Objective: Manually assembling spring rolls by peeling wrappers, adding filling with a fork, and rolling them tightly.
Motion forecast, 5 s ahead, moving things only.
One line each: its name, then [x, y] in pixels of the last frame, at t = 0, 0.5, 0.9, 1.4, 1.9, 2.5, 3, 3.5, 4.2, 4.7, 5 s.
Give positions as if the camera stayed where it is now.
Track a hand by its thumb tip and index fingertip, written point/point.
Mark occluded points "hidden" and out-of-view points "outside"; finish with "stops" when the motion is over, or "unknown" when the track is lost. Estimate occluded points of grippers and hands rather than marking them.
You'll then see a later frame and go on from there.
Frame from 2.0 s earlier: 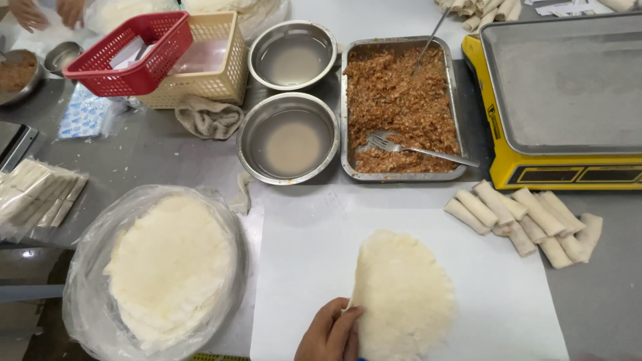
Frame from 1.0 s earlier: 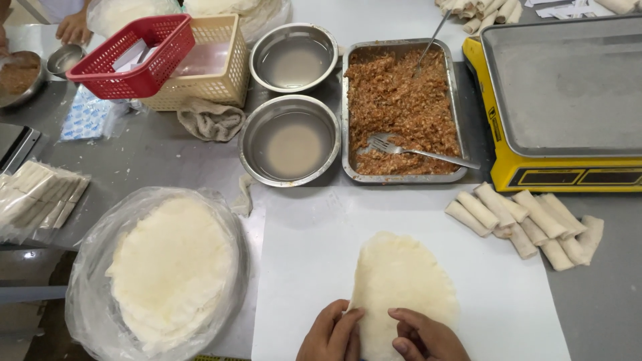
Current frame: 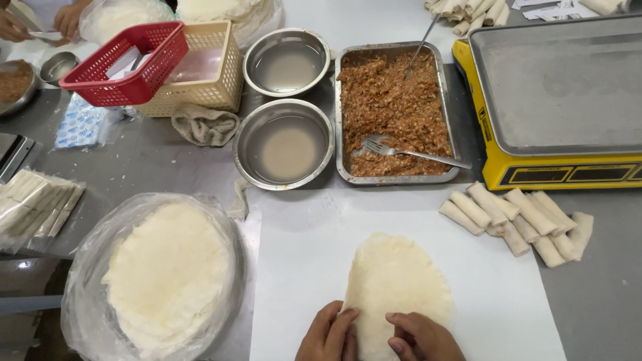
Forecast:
thin stack of round wrappers: [399, 293] [393, 293] [385, 290] [395, 334] [395, 319] [388, 290] [377, 302] [374, 288] [372, 302] [367, 296] [362, 290]
left hand: [342, 328]/[353, 313] [348, 328]/[348, 307] [343, 324]/[339, 294] outside/[370, 292] [358, 308]/[367, 298] [345, 312]/[343, 297] [343, 310]/[339, 296] [334, 329]/[318, 283] [338, 326]/[329, 300] [326, 305]/[318, 279] [320, 292]/[316, 268]
right hand: [390, 342]/[389, 317] outside/[358, 311] outside/[353, 335] [385, 338]/[378, 309] [412, 317]/[409, 261] [483, 268]/[476, 225] [409, 339]/[395, 288] [354, 354]/[352, 303] [372, 324]/[356, 311] [357, 345]/[350, 298] [344, 318]/[342, 297]

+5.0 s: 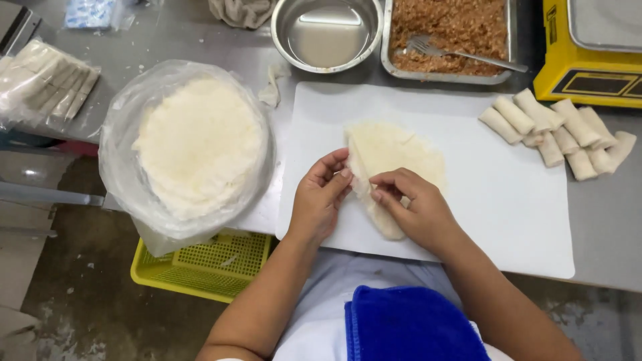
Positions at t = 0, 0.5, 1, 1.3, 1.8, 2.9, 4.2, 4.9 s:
thin stack of round wrappers: [393, 172] [394, 172] [396, 172] [399, 172] [389, 186] [390, 201] [393, 216] [392, 220]
single wrapper / spring roll: hidden hidden hidden hidden [376, 176] [398, 189] [406, 195] [402, 201]
left hand: [350, 172]/[347, 152] [355, 173]/[349, 152] [356, 173]/[357, 158] [365, 179]/[360, 156] [351, 184]/[350, 153] [356, 191]/[365, 175] [374, 210]/[381, 192] [373, 205]/[379, 188]
right hand: [372, 194]/[373, 177] [383, 169]/[377, 168] [372, 186]/[374, 170] [370, 188]/[372, 171] [391, 173]/[391, 163] [412, 159]/[415, 145] [417, 186]/[425, 191] [414, 182]/[411, 172]

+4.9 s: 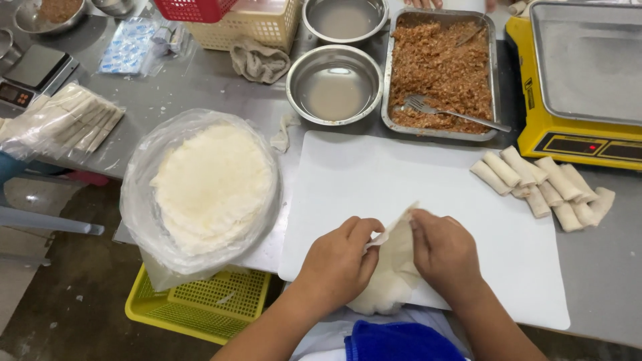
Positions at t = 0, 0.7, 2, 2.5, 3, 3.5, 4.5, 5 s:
thin stack of round wrappers: [391, 263] [380, 268] [346, 204] [222, 185] stops
single wrapper / spring roll: [401, 246] [405, 251] [460, 203] [395, 226] [414, 227] [406, 233] stops
metal fork: [454, 114] [454, 114] [454, 114] [454, 114] [454, 114] [454, 114] [504, 100] [492, 118]
left hand: [374, 248]/[379, 232] [372, 237]/[373, 224] [299, 200]/[294, 197] [370, 237]/[380, 202] [378, 206]/[386, 199] [373, 277]/[379, 271] [436, 256]/[442, 210] [419, 314]/[426, 260]
right hand: [412, 228]/[409, 218] [412, 234]/[403, 230] [489, 167]/[492, 165] [398, 247]/[393, 206] [459, 216]/[457, 210] [461, 280]/[447, 272] [523, 118]/[517, 112] [507, 132]/[491, 112]

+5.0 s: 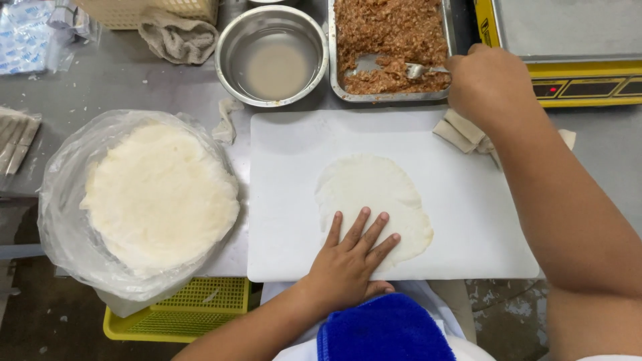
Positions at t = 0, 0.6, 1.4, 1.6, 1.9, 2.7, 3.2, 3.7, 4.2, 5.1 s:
single wrapper / spring roll: [373, 211] [374, 211] [370, 207] [370, 206] [371, 207] [367, 193] [370, 200] [368, 194] [370, 189] [371, 187]
metal fork: [449, 70] [426, 70] [437, 231] [418, 235] [419, 218] [439, 83] stops
left hand: [397, 291]/[398, 235] [396, 295]/[403, 242] [353, 251]/[359, 261] [365, 253]/[368, 257] [355, 266]/[358, 262] [371, 234]/[366, 217] [361, 240]/[363, 230] [344, 219]/[346, 213] [346, 220]/[343, 220] [359, 217]/[363, 217]
right hand: [466, 84]/[448, 63] [462, 75]/[447, 77] [474, 233]/[451, 222] [449, 233]/[429, 226] [453, 222]/[434, 212] [379, 228]/[379, 216] [387, 237]/[387, 229] [399, 207]/[394, 205] [367, 222]/[352, 206] [394, 223]/[381, 210]

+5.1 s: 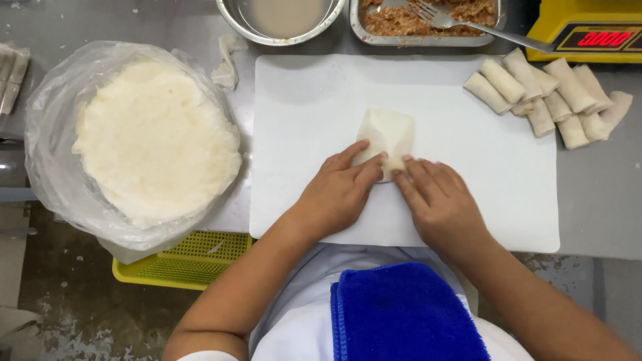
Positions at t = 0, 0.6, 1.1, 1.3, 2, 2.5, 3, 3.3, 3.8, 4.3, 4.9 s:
single wrapper / spring roll: [385, 148] [376, 147] [376, 150] [374, 150] [368, 164] [365, 188] [368, 200] stops
left hand: [370, 181]/[373, 181] [370, 176]/[376, 169] [373, 175]/[372, 164] [370, 174]/[372, 167] [361, 187]/[365, 174] [364, 212]/[362, 199] [363, 217]/[362, 209] stops
right hand: [408, 189]/[395, 175] [392, 176]/[384, 168] [389, 168]/[381, 162] [386, 169]/[382, 167] [368, 140]/[361, 99] [357, 98]/[317, 81] [398, 174]/[346, 162] [403, 160]/[337, 165] outside outside outside

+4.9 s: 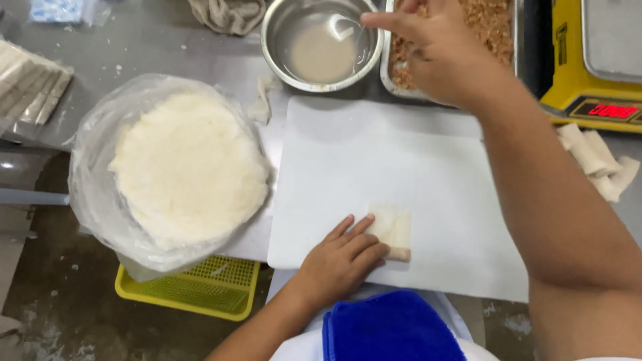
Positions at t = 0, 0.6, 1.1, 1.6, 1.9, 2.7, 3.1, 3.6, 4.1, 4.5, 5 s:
thin stack of round wrappers: [190, 168] [190, 168] [190, 168] [190, 168] [190, 168] [190, 168] [190, 168] [190, 168] [190, 169] [185, 170] [278, 207]
single wrapper / spring roll: [389, 237] [391, 246] [390, 242] [392, 234] [395, 230] [394, 215] [393, 198] [481, 226] [618, 151] [614, 148] outside
left hand: [383, 257]/[382, 250] [384, 258]/[384, 251] [385, 258]/[382, 245] [384, 250]/[384, 233] [382, 232]/[382, 229] [380, 209]/[379, 204] [384, 204]/[386, 192] [404, 236]/[420, 218] [257, 204]/[236, 177] [256, 203]/[237, 175] [240, 225]/[232, 212]
right hand: [423, 52]/[367, 25] [405, 222]/[361, 205] [462, 238]/[411, 215] [398, 245]/[398, 240] [400, 239]/[398, 238] [403, 208]/[406, 209] [397, 197]/[398, 182] [501, 237]/[492, 214] [633, 180]/[631, 152] [629, 181]/[623, 158] [530, 251]/[568, 189]

